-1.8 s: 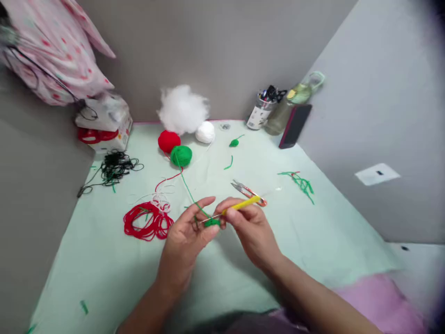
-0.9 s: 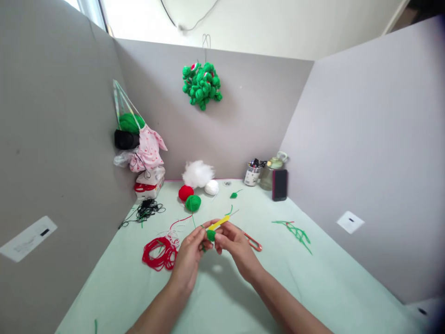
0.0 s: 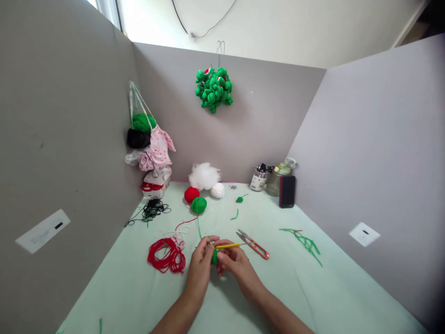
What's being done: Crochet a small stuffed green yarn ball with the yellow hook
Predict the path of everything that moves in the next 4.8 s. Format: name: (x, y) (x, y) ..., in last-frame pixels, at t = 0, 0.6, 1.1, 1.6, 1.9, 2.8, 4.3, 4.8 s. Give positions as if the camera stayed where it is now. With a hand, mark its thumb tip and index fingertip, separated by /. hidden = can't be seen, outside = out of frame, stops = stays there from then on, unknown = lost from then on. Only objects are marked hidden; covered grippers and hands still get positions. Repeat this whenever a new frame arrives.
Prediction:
yellow crochet hook: (228, 246) (235, 244) (237, 243) (236, 244) (235, 245) (294, 281) (279, 306) (280, 296)
small green crochet piece: (215, 256) (221, 259) (223, 257) (224, 258) (223, 259) (267, 301) (236, 289) (242, 301)
left hand: (220, 242)/(220, 241) (222, 241)/(224, 243) (224, 243)/(225, 241) (228, 247)/(229, 245) (226, 247)/(227, 245) (264, 289)/(256, 260) (244, 280)/(230, 252) (245, 288)/(236, 260)
right hand: (216, 253)/(212, 247) (223, 242)/(216, 246) (221, 245)/(218, 247) (222, 243)/(216, 249) (223, 242)/(217, 251) (271, 280)/(265, 280) (254, 291)/(245, 288) (254, 289)/(244, 289)

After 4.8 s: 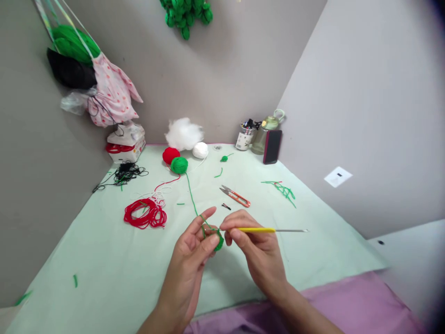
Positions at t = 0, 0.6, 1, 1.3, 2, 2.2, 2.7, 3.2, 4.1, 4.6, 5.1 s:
yellow crochet hook: (256, 230) (256, 217) (256, 213) (264, 221) (265, 234) (267, 242) (237, 292) (256, 237) (253, 216) (257, 257) (234, 282)
small green crochet piece: (218, 240) (222, 244) (218, 245) (214, 244) (214, 243) (213, 240) (214, 240) (214, 241) (213, 243) (211, 239) (209, 235)
left hand: (220, 229)/(214, 208) (222, 237)/(219, 214) (218, 237)/(217, 216) (215, 236)/(214, 217) (214, 240)/(213, 219) (213, 240)/(215, 230) (216, 237)/(210, 211) (218, 235)/(210, 211) (211, 236)/(212, 218) (211, 230)/(213, 212) (213, 231)/(210, 212)
right hand: (229, 228)/(218, 229) (238, 221)/(228, 226) (242, 215)/(231, 231) (242, 225)/(229, 235) (239, 235)/(225, 245) (238, 239)/(224, 244) (216, 249)/(204, 251) (223, 237)/(212, 237) (239, 219)/(226, 230) (229, 240)/(215, 237) (217, 249)/(203, 242)

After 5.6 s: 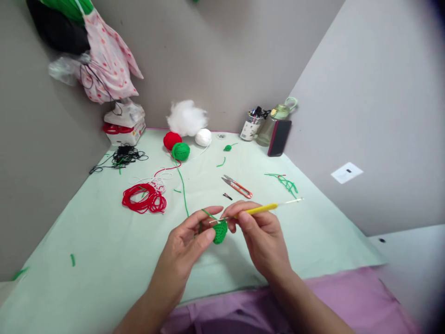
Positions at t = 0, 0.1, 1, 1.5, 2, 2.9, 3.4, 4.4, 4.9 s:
yellow crochet hook: (259, 210) (253, 205) (265, 231) (254, 220) (262, 212) (250, 254) (258, 217) (270, 217) (271, 226)
small green crochet piece: (220, 232) (216, 233) (214, 228) (213, 228) (211, 231) (208, 226) (217, 233) (212, 232) (207, 228)
left hand: (217, 226)/(220, 209) (214, 226)/(217, 210) (220, 226)/(217, 205) (221, 225)/(219, 208) (214, 227)/(216, 209) (218, 223)/(211, 200) (219, 226)/(221, 209) (216, 226)/(216, 203) (212, 221)/(216, 206)
right hand: (238, 212)/(227, 216) (241, 207)/(229, 217) (231, 226)/(218, 223) (232, 220)/(222, 221) (239, 216)/(226, 223) (220, 233)/(208, 228) (232, 218)/(221, 220) (245, 221)/(231, 224) (237, 223)/(226, 219)

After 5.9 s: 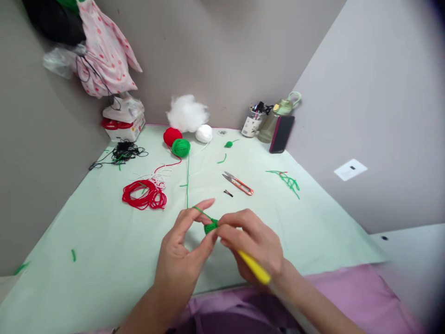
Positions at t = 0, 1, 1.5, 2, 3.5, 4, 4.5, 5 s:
yellow crochet hook: (254, 267) (259, 214) (262, 203) hidden (272, 233) (278, 220) (278, 228) (258, 202)
small green crochet piece: (211, 226) (221, 234) (215, 234) (216, 226) (210, 227) (212, 231) (213, 226) (218, 232)
left hand: (217, 225)/(212, 204) (222, 224)/(222, 203) (218, 228)/(218, 206) (217, 221)/(213, 197) (216, 224)/(210, 201) (216, 220)/(217, 199) (217, 218)/(220, 202) (218, 226)/(218, 205)
right hand: (225, 239)/(209, 237) (240, 215)/(226, 218) (246, 208)/(232, 217) unknown

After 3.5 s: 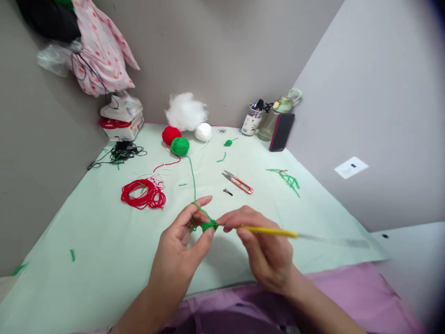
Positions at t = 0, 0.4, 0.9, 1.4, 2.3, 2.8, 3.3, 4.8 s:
yellow crochet hook: (271, 232) (278, 218) (278, 227) (257, 200) (260, 224) (266, 214) (261, 202) (257, 202)
small green crochet piece: (209, 226) (211, 230) (211, 225) (217, 232) (218, 230) (213, 227) (213, 231) (216, 228)
left hand: (215, 223)/(209, 200) (215, 219)/(216, 198) (216, 217)/(219, 201) (216, 225)/(217, 204) (221, 224)/(221, 203) (219, 221)/(217, 199) (215, 225)/(215, 205) (218, 224)/(219, 207)
right hand: (235, 228)/(220, 225) (245, 221)/(231, 220) (240, 222)/(226, 218) (243, 205)/(230, 215) (233, 220)/(219, 222) (239, 217)/(227, 218) (246, 206)/(233, 216) (241, 205)/(228, 213)

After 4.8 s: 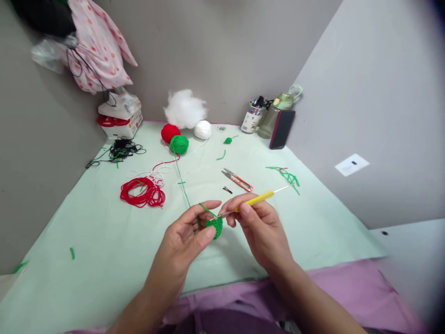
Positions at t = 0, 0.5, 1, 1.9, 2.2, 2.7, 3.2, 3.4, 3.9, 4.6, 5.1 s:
yellow crochet hook: (256, 199) (238, 274) (265, 216) (256, 205) (248, 198) (254, 199) (266, 248) (260, 251) (244, 264) (259, 199) (253, 270)
small green crochet piece: (216, 226) (211, 222) (212, 221) (213, 227) (208, 237) (216, 228) (208, 224) (213, 228) (210, 222) (213, 227) (217, 233)
left hand: (217, 223)/(218, 205) (214, 218)/(210, 196) (220, 221)/(216, 198) (215, 219)/(214, 198) (213, 227)/(221, 201) (214, 223)/(216, 203) (215, 224)/(208, 198) (215, 219)/(213, 195) (219, 219)/(217, 197) (215, 220)/(213, 201) (216, 217)/(215, 197)
right hand: (240, 203)/(227, 212) (222, 236)/(205, 235) (233, 217)/(220, 217) (234, 211)/(223, 213) (239, 200)/(230, 212) (241, 201)/(231, 212) (228, 231)/(217, 227) (230, 229)/(218, 226) (220, 233)/(210, 223) (244, 203)/(230, 211) (227, 236)/(212, 231)

